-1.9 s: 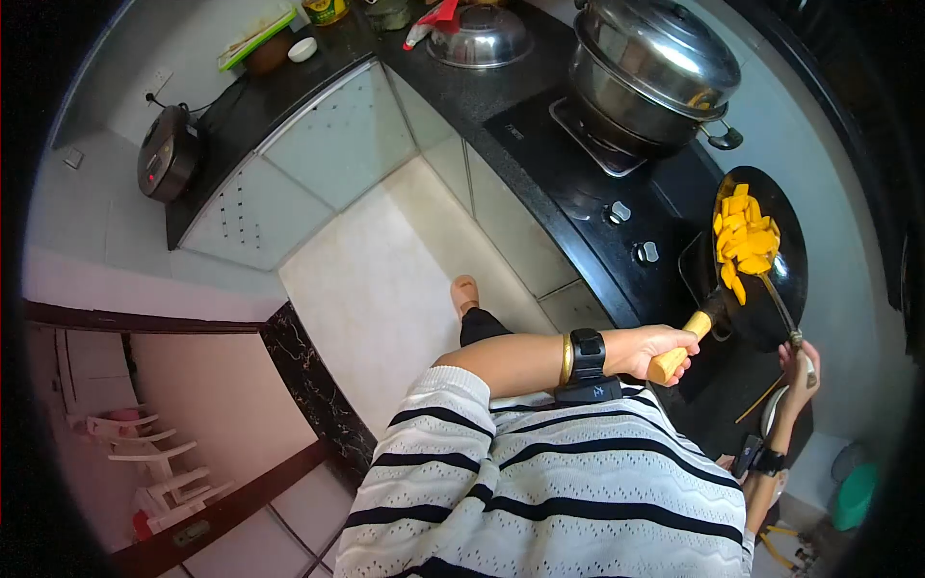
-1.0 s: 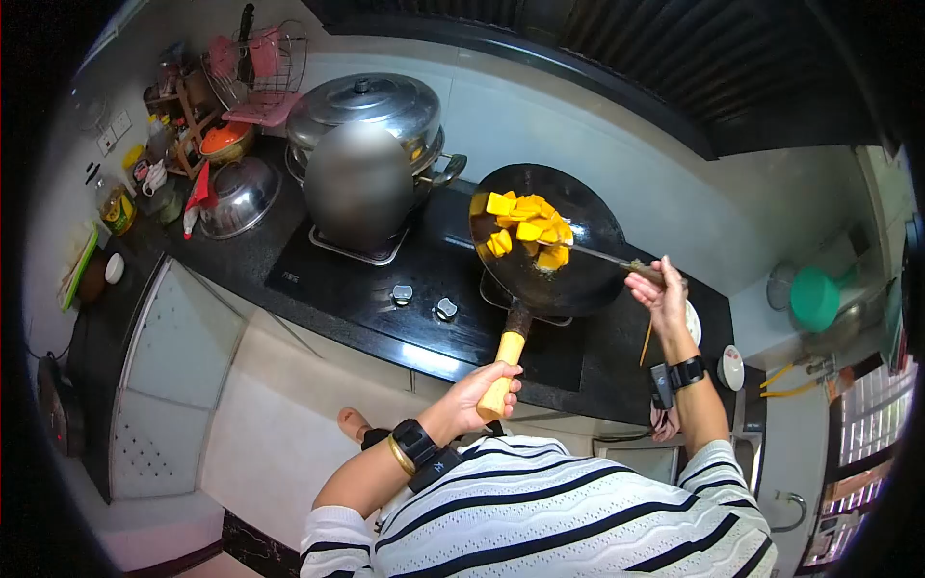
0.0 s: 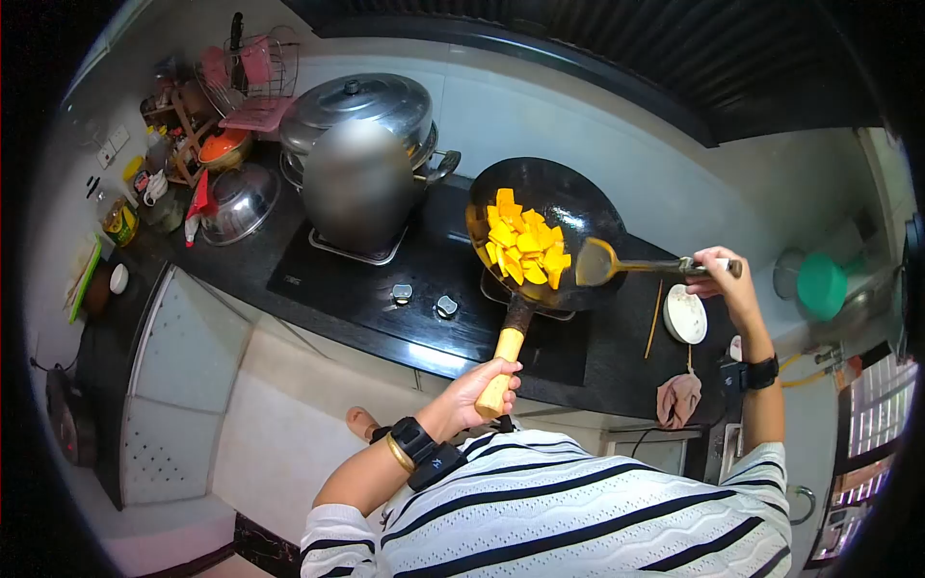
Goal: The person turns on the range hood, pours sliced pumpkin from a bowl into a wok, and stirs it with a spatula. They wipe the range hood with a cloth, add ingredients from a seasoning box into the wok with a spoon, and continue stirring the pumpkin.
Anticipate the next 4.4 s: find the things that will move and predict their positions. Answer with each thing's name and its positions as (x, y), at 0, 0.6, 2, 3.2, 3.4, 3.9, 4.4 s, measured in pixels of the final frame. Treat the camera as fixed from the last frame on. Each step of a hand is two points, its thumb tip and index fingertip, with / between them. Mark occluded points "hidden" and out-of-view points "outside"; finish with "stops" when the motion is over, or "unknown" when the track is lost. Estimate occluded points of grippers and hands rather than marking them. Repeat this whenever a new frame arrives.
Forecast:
black wok with wooden handle: (546, 236) (548, 235) (550, 235) (551, 236) (553, 235) (565, 233) (572, 236)
metal spatula with brown handle: (650, 266) (618, 240) (634, 256) (595, 266) (604, 251) (650, 252) (638, 279)
orange pumpkin slices: (525, 241) (534, 221) (547, 245) (522, 237) (529, 226) (548, 236) (578, 252)
right hand: (705, 250)/(695, 256) (682, 240)/(666, 246) (675, 266)/(670, 263) (666, 250)/(650, 261) (671, 242)/(654, 251) (693, 246)/(685, 248) (660, 318)/(655, 310)

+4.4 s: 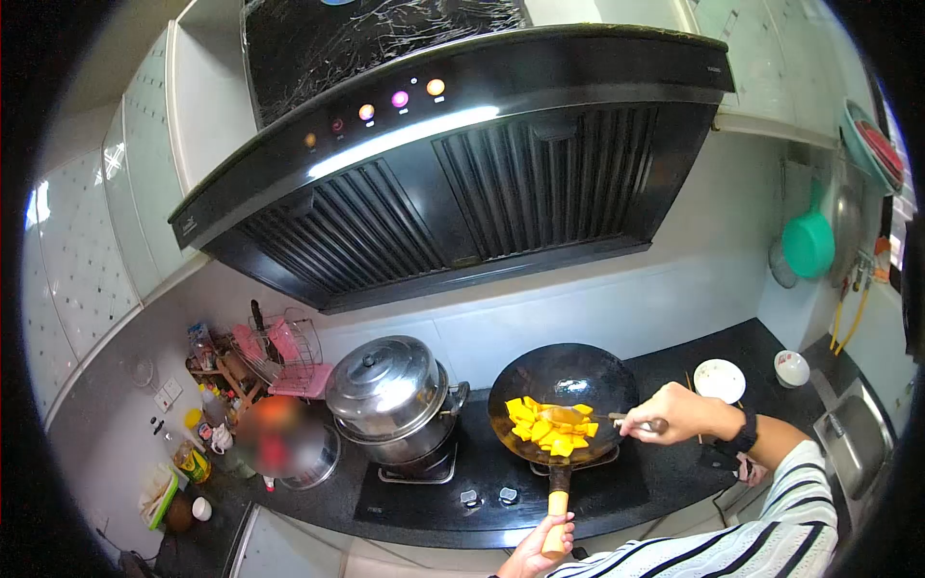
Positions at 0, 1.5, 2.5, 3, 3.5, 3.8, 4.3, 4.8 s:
metal spatula with brown handle: (603, 418) (626, 386) (637, 374) (594, 419) (585, 428) (649, 388) (595, 404) (586, 447)
orange pumpkin slices: (551, 425) (542, 426) (549, 413) (541, 425) (559, 408) (564, 405) (546, 406) (547, 416)
right hand: (634, 431)/(627, 429) (654, 362)/(653, 366) (660, 343)/(659, 348) (629, 434)/(625, 431) (614, 439)/(609, 437) (678, 366)/(675, 369) (626, 404)/(623, 404) (630, 464)/(624, 462)

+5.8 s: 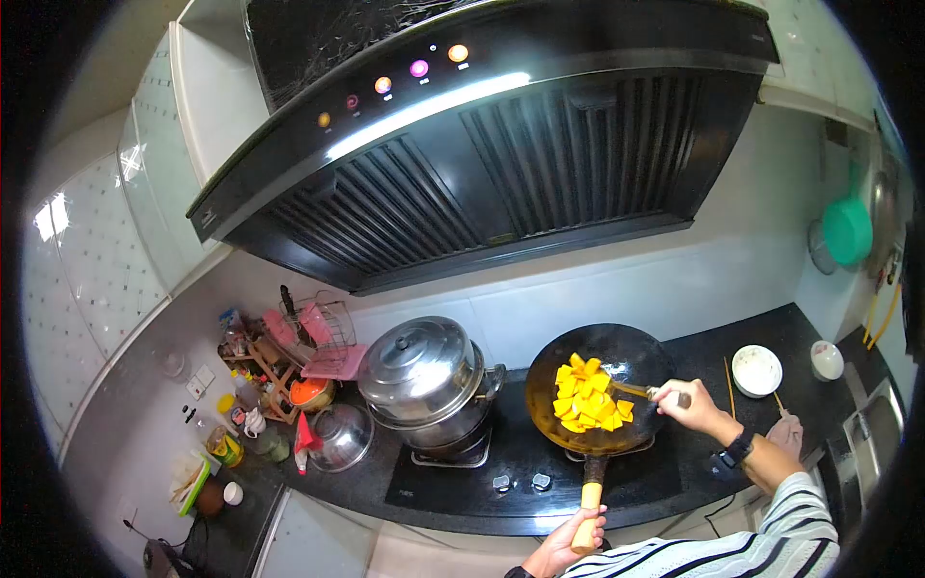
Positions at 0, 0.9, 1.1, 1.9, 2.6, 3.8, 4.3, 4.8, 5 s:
metal spatula with brown handle: (633, 390) (640, 381) (659, 366) (629, 403) (668, 375) (620, 421) (682, 364) (623, 402) (628, 430)
orange pumpkin slices: (590, 396) (583, 391) (586, 387) (581, 413) (595, 387) (585, 400) (595, 396) (579, 410) (579, 414)
right hand: (664, 396)/(660, 394) (682, 339)/(680, 357) (698, 327)/(697, 342) (669, 420)/(663, 419) (699, 376)/(694, 375) (648, 437)/(643, 434) (709, 347)/(706, 348) (667, 416)/(660, 414) (676, 447)/(668, 445)

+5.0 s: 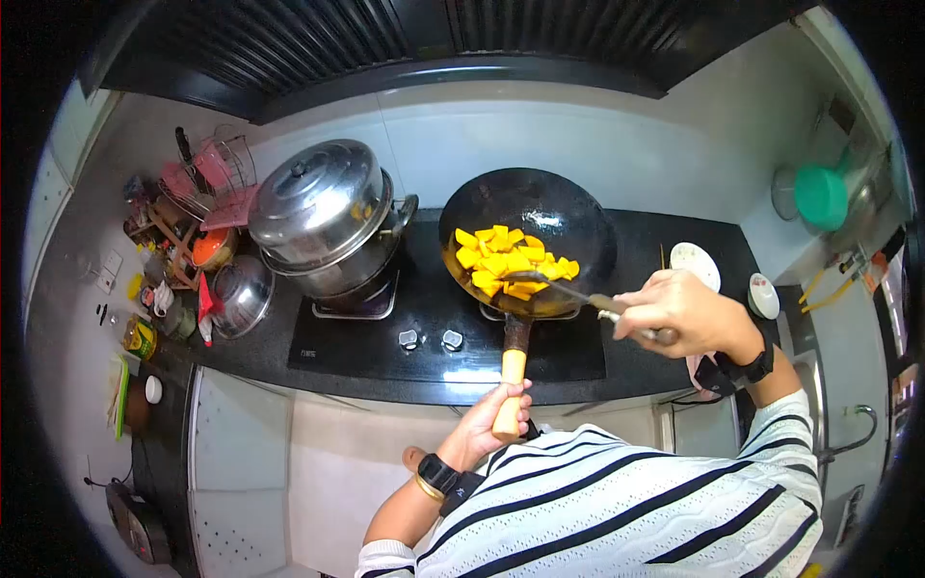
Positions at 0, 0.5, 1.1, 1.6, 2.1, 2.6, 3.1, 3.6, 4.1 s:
metal spatula with brown handle: (575, 293) (621, 244) (561, 246) (604, 256) (623, 225) (560, 236) (536, 277) (644, 239) (576, 233)
orange pumpkin slices: (512, 260) (530, 234) (508, 254) (509, 259) (515, 239) (499, 244) (491, 268) (508, 262) (499, 247)
right hand: (633, 329)/(627, 325) (658, 251)/(656, 247) (610, 262)/(606, 260) (658, 192)/(655, 217) (673, 194)/(667, 209) (602, 246)/(596, 242) (590, 307)/(584, 303) (680, 196)/(681, 212) (641, 201)/(632, 216)

